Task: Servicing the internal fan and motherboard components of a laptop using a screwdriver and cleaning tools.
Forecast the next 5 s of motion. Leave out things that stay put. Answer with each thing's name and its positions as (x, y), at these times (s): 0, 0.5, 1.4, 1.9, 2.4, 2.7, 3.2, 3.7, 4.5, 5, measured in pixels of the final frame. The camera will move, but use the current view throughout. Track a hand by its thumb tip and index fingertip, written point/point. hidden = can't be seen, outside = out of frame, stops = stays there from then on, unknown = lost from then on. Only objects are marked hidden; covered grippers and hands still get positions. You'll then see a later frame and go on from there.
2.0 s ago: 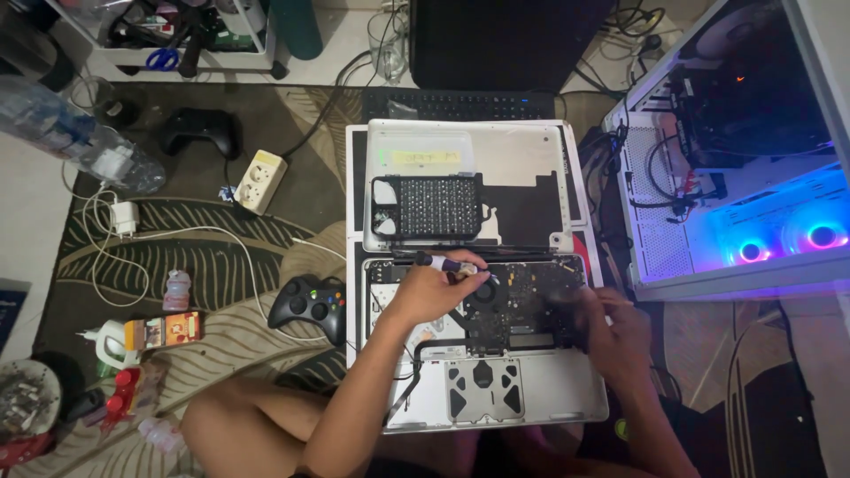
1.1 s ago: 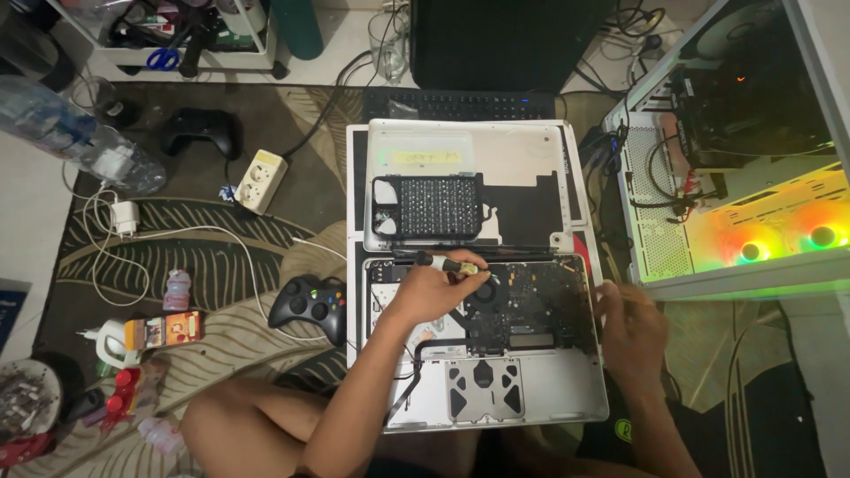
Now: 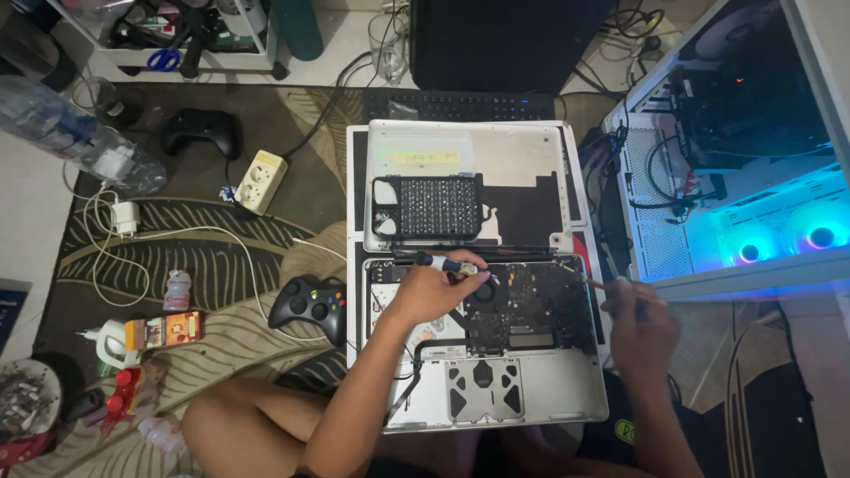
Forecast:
orange-handled cleaning brush: (616, 291) (618, 306) (597, 316) (594, 317) (593, 319) (584, 321) stops
right hand: (629, 281)/(608, 296) (632, 286)/(610, 304) (586, 309)/(581, 308) (585, 312)/(576, 312) (580, 311)/(576, 299) (569, 318)/(569, 334) (567, 318)/(568, 328) stops

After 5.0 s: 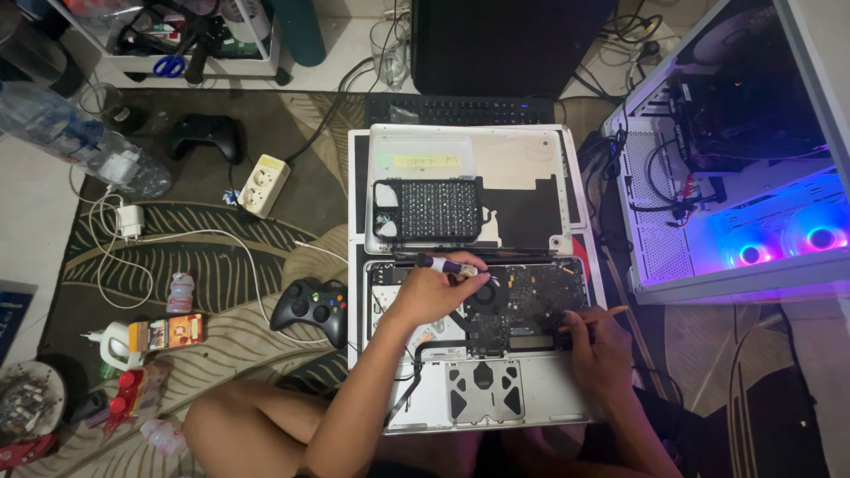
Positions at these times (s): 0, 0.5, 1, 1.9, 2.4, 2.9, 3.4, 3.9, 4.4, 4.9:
right hand: (570, 318)/(572, 325) (572, 320)/(571, 326) (571, 319)/(575, 335) (586, 315)/(582, 320) (581, 312)/(578, 315) (571, 309)/(569, 321) (576, 307)/(575, 305) (572, 318)/(564, 300) stops

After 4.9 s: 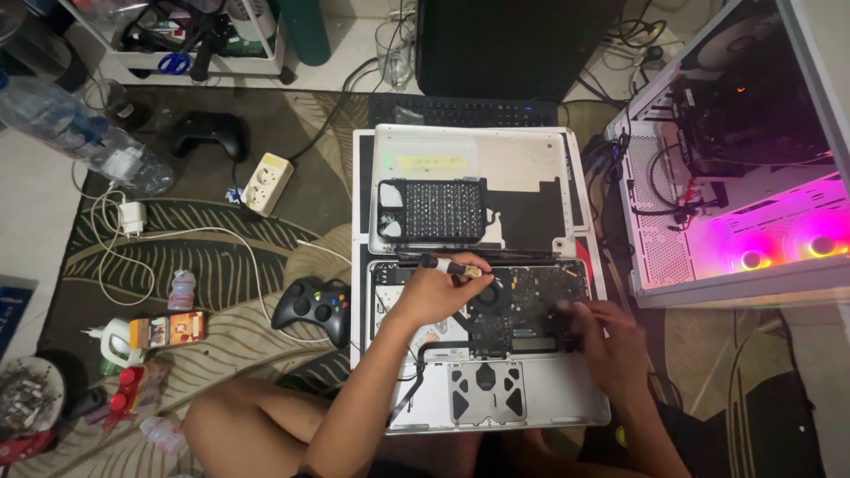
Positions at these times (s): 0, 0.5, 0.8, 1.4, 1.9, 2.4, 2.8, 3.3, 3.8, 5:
orange-handled cleaning brush: (590, 313) (588, 315) (588, 319) (594, 312) (595, 314) (598, 314) (596, 313) (600, 299) stops
black and silver screwdriver: (453, 267) (453, 267) (452, 267) (451, 267) (451, 267) (452, 267) (452, 268) (452, 268) (466, 274) (479, 278)
left hand: (484, 281)/(487, 277) (484, 282)/(488, 275) (483, 281)/(486, 275) (483, 281)/(486, 276) (484, 280)/(486, 276) (484, 281)/(486, 275) (483, 282)/(487, 276) (482, 287)/(487, 279) (496, 285)/(503, 273) (508, 300)/(509, 291)
right hand: (580, 309)/(567, 304) (578, 314)/(567, 305) (580, 314)/(575, 321) (585, 309)/(581, 318) (584, 310)/(573, 318) (590, 308)/(580, 305) (590, 307)/(585, 317) (596, 286)/(580, 318) (589, 286)/(579, 293) (582, 292)/(575, 298)

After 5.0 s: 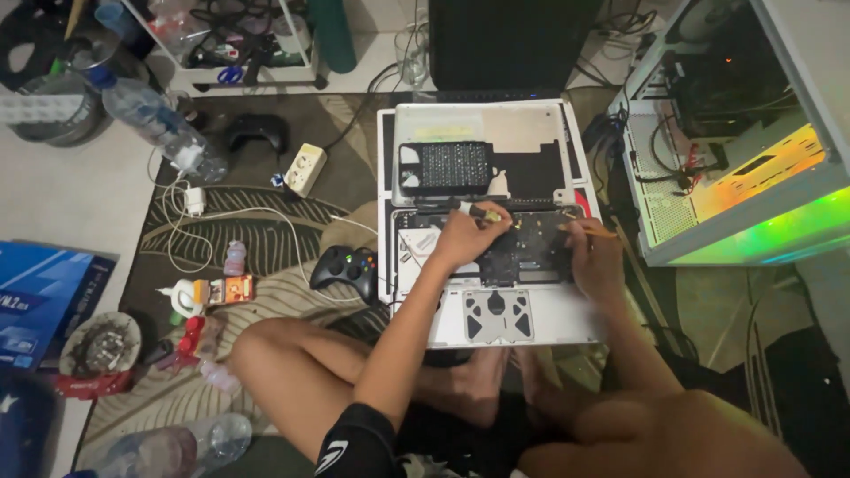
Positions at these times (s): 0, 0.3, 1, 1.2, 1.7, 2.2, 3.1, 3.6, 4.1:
right hand: (573, 224)/(569, 232) (571, 224)/(564, 231) (578, 223)/(568, 228) (580, 224)/(571, 230) (578, 223)/(570, 228) (576, 225)/(570, 229) (587, 224)/(578, 236) (591, 220)/(583, 236) (589, 225)/(585, 244)

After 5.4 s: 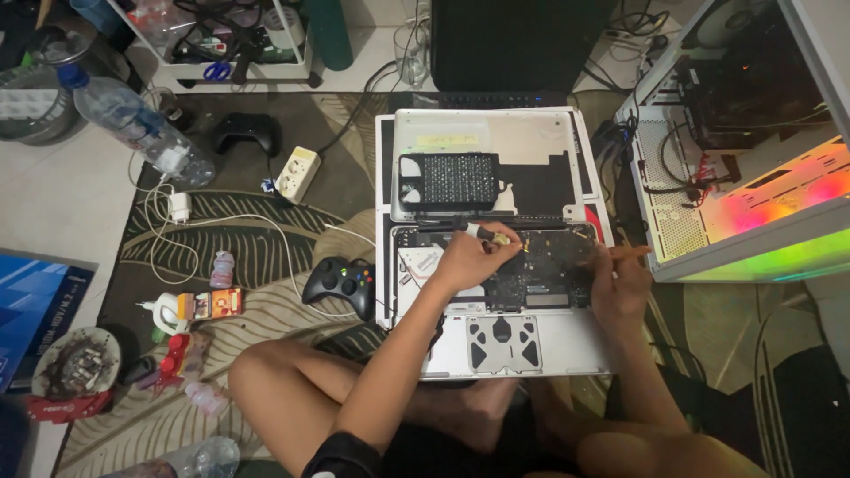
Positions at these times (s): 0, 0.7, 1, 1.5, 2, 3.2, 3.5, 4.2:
black and silver screwdriver: (483, 234) (483, 234) (483, 234) (484, 233) (483, 234) (480, 225) (461, 232) (458, 230)
left hand: (511, 249)/(516, 245) (511, 251)/(516, 247) (511, 248)/(515, 244) (509, 249)/(515, 245) (510, 251)/(516, 247) (513, 241)/(518, 235) (495, 244)/(497, 241) (491, 248)/(494, 242)

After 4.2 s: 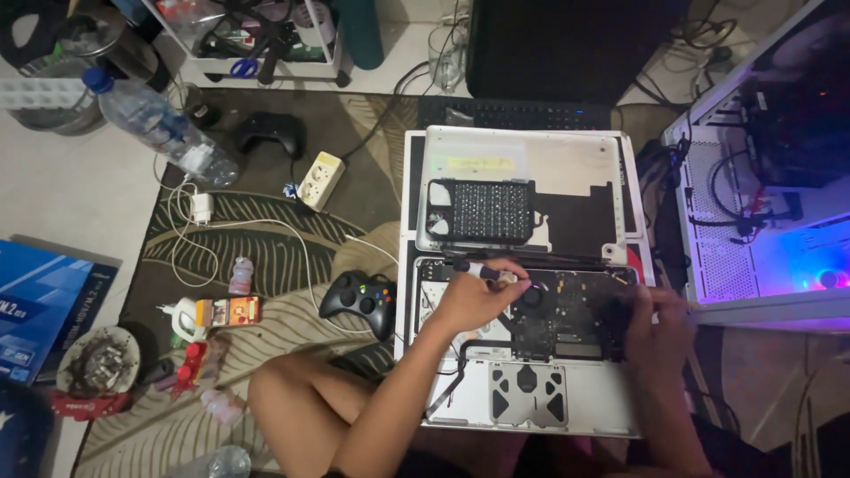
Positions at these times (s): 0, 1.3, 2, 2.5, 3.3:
orange-handled cleaning brush: (643, 301) (603, 311) (592, 333) (585, 331) (595, 330)
right hand: (640, 287)/(634, 304) (594, 312)/(587, 321) (575, 331)/(568, 336) (561, 326)/(559, 339) (582, 351)/(606, 363)

